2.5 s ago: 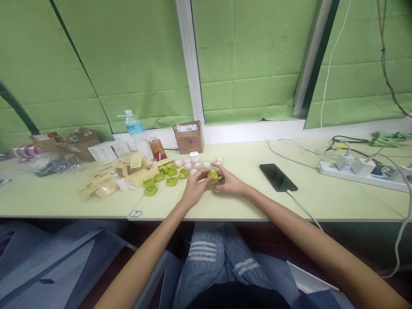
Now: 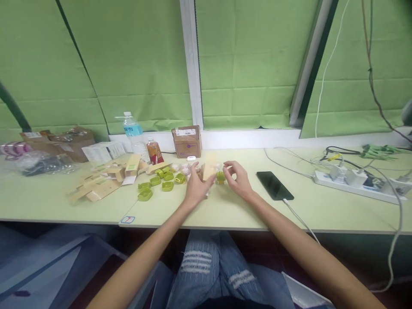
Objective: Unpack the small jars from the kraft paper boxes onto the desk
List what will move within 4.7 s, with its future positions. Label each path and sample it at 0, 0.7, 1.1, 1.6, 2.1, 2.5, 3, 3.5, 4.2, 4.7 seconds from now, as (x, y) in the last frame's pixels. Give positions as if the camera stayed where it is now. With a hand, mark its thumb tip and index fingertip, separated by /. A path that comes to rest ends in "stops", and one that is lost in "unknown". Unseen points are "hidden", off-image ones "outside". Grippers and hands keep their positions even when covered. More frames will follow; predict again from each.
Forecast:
kraft paper box with green label: hidden (209, 185) (211, 185) (204, 189) (205, 175) (202, 181) (200, 183) (202, 192) stops
right hand: (223, 170)/(222, 165) (216, 177)/(212, 171) (214, 177)/(210, 172) (217, 175)/(214, 168) (218, 173)/(216, 168) (211, 185)/(203, 175) (209, 191)/(208, 188) (205, 193)/(211, 195) (206, 197)/(203, 197) (207, 193)/(208, 189)

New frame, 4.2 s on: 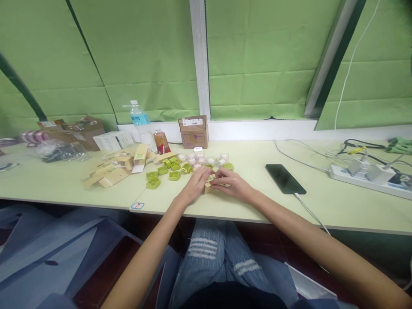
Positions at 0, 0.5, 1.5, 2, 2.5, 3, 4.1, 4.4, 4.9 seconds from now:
small jar with green lid: (228, 167) (228, 167) (228, 167) (228, 167) (228, 167) (228, 167) (217, 167) stops
kraft paper box with green label: (209, 183) (209, 181) (208, 174) (213, 177) (212, 179) (211, 178) stops
left hand: (210, 171)/(216, 176) (218, 188)/(217, 174) (200, 164)/(193, 158) (211, 175)/(213, 170) (213, 170)/(211, 166) (216, 180)/(212, 166) (222, 179)/(216, 167) (220, 179)/(216, 167) (223, 179)/(216, 163)
right hand: (213, 187)/(209, 187) (213, 184)/(214, 179) (215, 189)/(213, 164) (218, 189)/(210, 178) (219, 189)/(210, 180) (222, 186)/(214, 173) (214, 175)/(213, 164) stops

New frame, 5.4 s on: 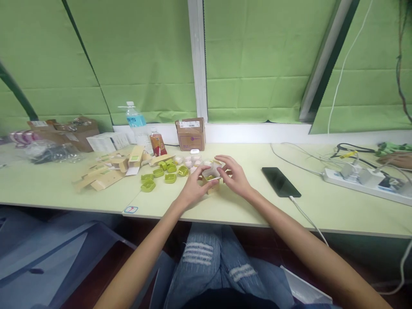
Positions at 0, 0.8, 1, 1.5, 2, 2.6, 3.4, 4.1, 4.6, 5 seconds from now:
kraft paper box with green label: (211, 178) (206, 179) (205, 179) (205, 178) (234, 166) (240, 166) (235, 152) stops
left hand: (218, 180)/(213, 169) (217, 182)/(209, 167) (216, 184)/(209, 166) (213, 186)/(209, 167) (217, 188)/(210, 169) (218, 188)/(213, 174) (216, 187)/(215, 178) (175, 178)/(182, 164) (181, 177)/(185, 172) (180, 168)/(183, 166)
right hand: (218, 168)/(213, 160) (212, 178)/(203, 172) (210, 181)/(202, 176) (210, 184)/(201, 179) (228, 170)/(231, 165) (236, 163)/(242, 165) (236, 159)/(234, 148) (210, 181)/(199, 172) (208, 181)/(209, 180) (212, 179)/(211, 179)

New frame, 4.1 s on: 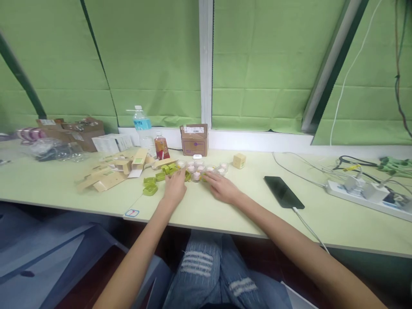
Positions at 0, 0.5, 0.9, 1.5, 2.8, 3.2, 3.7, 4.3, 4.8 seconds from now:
green plastic jar lid: (205, 178) (211, 182) (213, 182) (214, 181) (210, 190) stops
left hand: (178, 183)/(186, 169) (184, 182)/(187, 177) (184, 173)/(186, 171) (206, 180)/(207, 181) (208, 183)/(208, 184) (209, 183)/(211, 182) (209, 183)/(212, 182) (209, 180)/(211, 180) (213, 186)/(213, 181)
right hand: (212, 187)/(202, 178) (210, 187)/(211, 187) (215, 186)/(213, 186) (215, 187)/(208, 173) (209, 184)/(207, 179) (210, 180)/(210, 184) (211, 178)/(212, 181) (211, 181)/(209, 177) (212, 180)/(210, 181)

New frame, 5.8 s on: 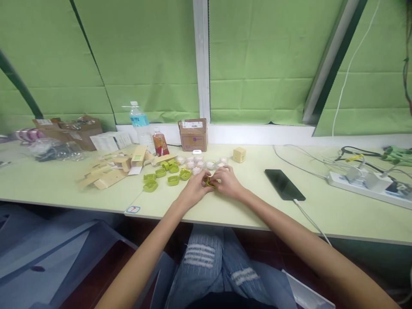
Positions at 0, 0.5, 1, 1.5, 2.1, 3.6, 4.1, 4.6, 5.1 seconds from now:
right hand: (212, 182)/(210, 188) (211, 184)/(208, 185) (210, 183)/(207, 185) (210, 179)/(213, 176) (215, 181)/(211, 182) (217, 185)/(213, 184) (217, 185)/(214, 184) stops

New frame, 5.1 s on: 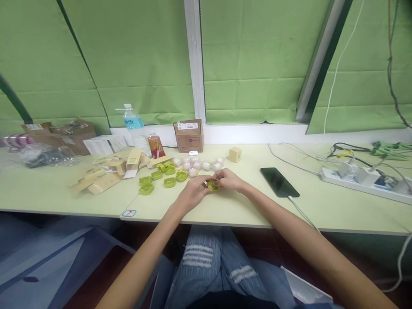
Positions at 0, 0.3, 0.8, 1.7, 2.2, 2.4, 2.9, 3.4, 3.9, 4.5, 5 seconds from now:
green plastic jar lid: (213, 185) (212, 177) (215, 172) (211, 174) (213, 173) (212, 174) (213, 175) (213, 176) (212, 176) (214, 174) (220, 169)
small clear jar with pink contents: (192, 173) (193, 173) (195, 173) (199, 177) (205, 180) (204, 180) (204, 180) (204, 180) (202, 180) (201, 174) (193, 175)
left hand: (212, 189)/(215, 178) (202, 179)/(203, 166) (195, 178)/(200, 170) (203, 178)/(203, 179) (209, 182)/(209, 183) (209, 182)/(207, 182) (210, 181)/(208, 180) (210, 184)/(205, 179) (209, 183)/(205, 177) (201, 172)/(193, 172) (192, 172)/(194, 168)
right hand: (213, 185)/(213, 185) (213, 178)/(214, 176) (214, 172)/(213, 170) (208, 174)/(209, 171) (210, 180)/(208, 170) (212, 185)/(207, 169) (208, 189)/(208, 174) (207, 187)/(208, 175) (207, 187)/(208, 175) (207, 184)/(209, 174) (212, 173)/(216, 167)

